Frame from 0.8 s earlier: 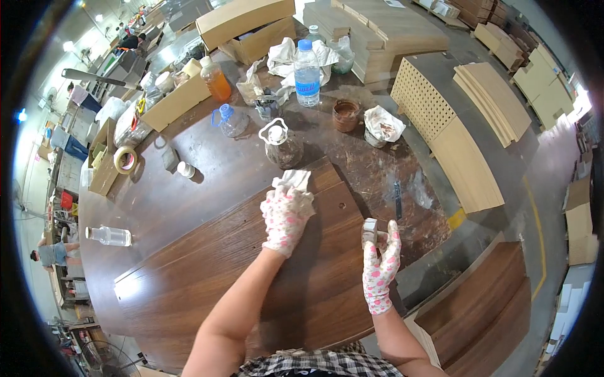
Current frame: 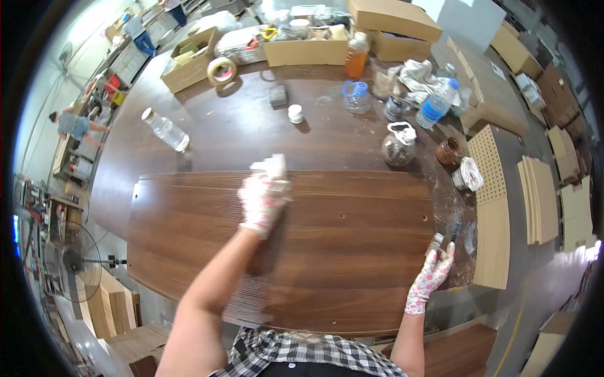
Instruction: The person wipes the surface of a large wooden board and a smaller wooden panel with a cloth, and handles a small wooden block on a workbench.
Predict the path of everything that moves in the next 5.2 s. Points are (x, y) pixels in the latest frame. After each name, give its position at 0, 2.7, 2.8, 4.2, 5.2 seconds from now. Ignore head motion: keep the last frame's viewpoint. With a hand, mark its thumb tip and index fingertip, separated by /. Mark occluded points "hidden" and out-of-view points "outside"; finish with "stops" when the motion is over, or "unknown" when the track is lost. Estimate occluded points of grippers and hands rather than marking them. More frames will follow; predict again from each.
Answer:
white wiping cloth: (271, 173) (162, 220) (154, 217) (370, 218) (409, 206)
small grey block: (436, 242) (393, 214) (393, 213) (466, 198) (465, 186)
left hand: (280, 180)/(278, 176) (164, 227)/(166, 220) (159, 228)/(161, 222) (357, 243)/(369, 232) (252, 229)/(255, 217)
right hand: (434, 251)/(450, 243) (402, 214)/(423, 205) (403, 218)/(425, 208) (464, 205)/(471, 203) (403, 209)/(415, 191)

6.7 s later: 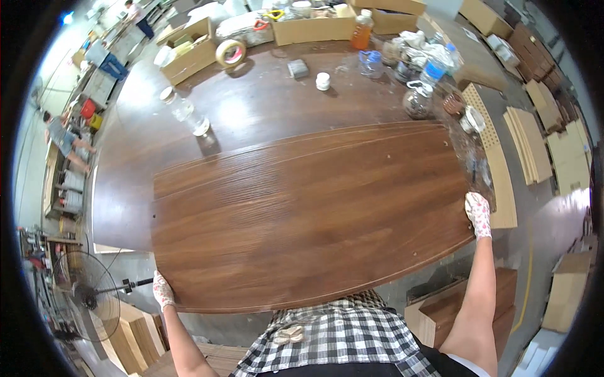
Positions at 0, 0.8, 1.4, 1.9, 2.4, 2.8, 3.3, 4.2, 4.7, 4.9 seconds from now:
white wiping cloth: (471, 201) hidden hidden hidden (446, 148) (255, 188) (530, 133) (255, 89) (294, 180) (131, 221)
large dark brown wooden board: (311, 217) (298, 212) (277, 199) (301, 189) (289, 201) (287, 200) (334, 188) (319, 185) (279, 206) (277, 206)
left hand: (156, 273)/(155, 271) (138, 294)/(148, 285) (123, 270)/(120, 261) (154, 250)/(122, 215) (216, 214)/(188, 202) (203, 215)/(193, 201) (157, 208)/(162, 199) (332, 201)/(284, 92) (307, 192)/(291, 174) (133, 224)/(117, 217)
right hand: (465, 196)/(465, 194) (486, 176)/(485, 172) (461, 163)/(451, 151) (474, 178)/(481, 172) (440, 160)/(437, 148) (248, 224)/(237, 203) (544, 141)/(541, 140) (270, 161)/(266, 94) (476, 146)/(454, 108) (484, 155)/(466, 113)

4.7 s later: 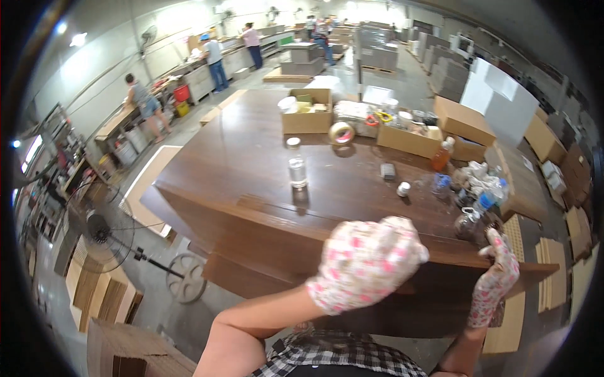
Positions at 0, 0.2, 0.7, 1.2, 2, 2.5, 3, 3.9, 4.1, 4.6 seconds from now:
white wiping cloth: (408, 243) (273, 217) (141, 189) (364, 232) (415, 260) (217, 240) (275, 308) (419, 351) (439, 368) outside
large dark brown wooden board: (335, 273) (324, 274) (326, 259) (348, 269) (364, 277) (378, 277) (355, 289) (485, 350) (484, 372) outside
left hand: (410, 252)/(409, 239) (270, 221)/(265, 208) (141, 203)/(142, 192) (357, 254)/(362, 230) (403, 277)/(418, 256) (185, 244)/(193, 234) (279, 295)/(287, 277) (437, 328)/(435, 327) (458, 349)/(455, 346) (492, 361)/(490, 365)
right hand: (498, 253)/(493, 231) (503, 262)/(500, 236) (502, 253)/(499, 234) (498, 255)/(495, 237) (538, 286)/(532, 273) (544, 286)/(538, 273) (545, 340)/(543, 325) unknown

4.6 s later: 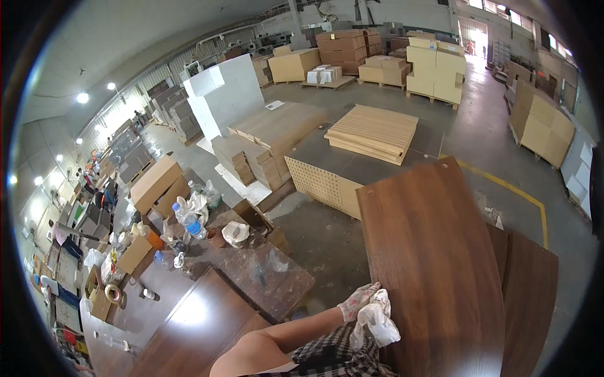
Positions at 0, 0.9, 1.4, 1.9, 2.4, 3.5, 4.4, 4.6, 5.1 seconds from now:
white wiping cloth: (376, 320) (397, 302) (422, 268) (443, 263) (433, 259) (440, 269) (374, 312) (369, 329) (379, 346)
large dark brown wooden board: (434, 287) (460, 319) (472, 289) (482, 293) (474, 304) (478, 296) (466, 287) stops
left hand: (377, 286)/(381, 289) (410, 274)/(411, 275) (438, 254)/(436, 259) (450, 262)/(447, 262) (452, 245)/(444, 252) (456, 252)/(446, 254) (389, 301)/(384, 306) (373, 311)/(373, 320) (374, 337)/(375, 331)
right hand: outside outside outside outside outside outside (394, 375)/(389, 376) (428, 352)/(421, 352) (434, 361)/(432, 362)

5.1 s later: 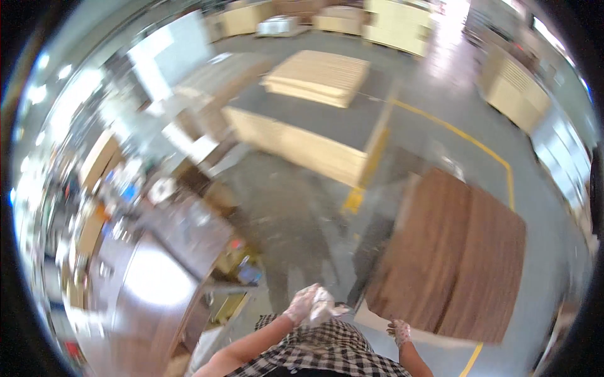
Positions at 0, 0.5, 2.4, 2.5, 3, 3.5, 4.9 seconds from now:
white wiping cloth: (324, 305) (216, 336) (149, 316) (143, 340) (142, 331) (140, 331) (187, 334)
left hand: (317, 295)/(318, 289) (204, 324)/(216, 311) outside outside outside outside outside
right hand: (391, 320)/(389, 321) (212, 352)/(204, 322) (139, 311)/(137, 302) (136, 336)/(128, 325) (132, 324)/(127, 317) (128, 320)/(125, 314) (172, 316)/(168, 304)

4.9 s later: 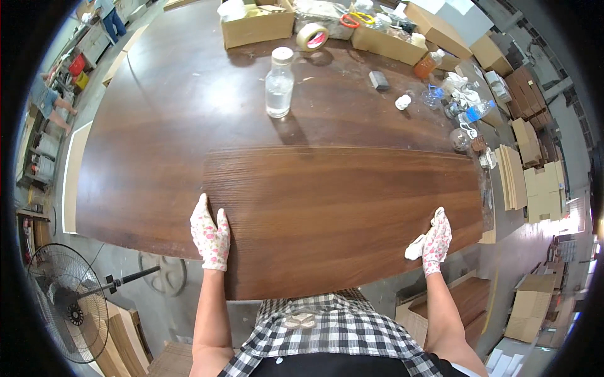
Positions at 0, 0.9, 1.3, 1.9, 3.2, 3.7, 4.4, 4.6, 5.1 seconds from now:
white wiping cloth: (420, 244) (405, 177) (358, 189) (357, 185) (279, 185) (208, 190) (285, 235) (409, 201) (441, 186)
left hand: (219, 211)/(202, 196) (207, 209)/(195, 199) (210, 212)/(197, 200) (213, 215)/(199, 202) (217, 215)/(197, 198) (212, 218)/(195, 204) (217, 217)/(197, 201) (202, 203)/(181, 187) (260, 110)/(234, 92)
right hand: (436, 225)/(440, 213) (407, 155)/(403, 155) (349, 164)/(353, 159) (349, 159)/(354, 160) (290, 155)/(287, 149) (206, 182)/(198, 168) (289, 205)/(285, 185) (402, 179)/(409, 184) (452, 173)/(452, 174)

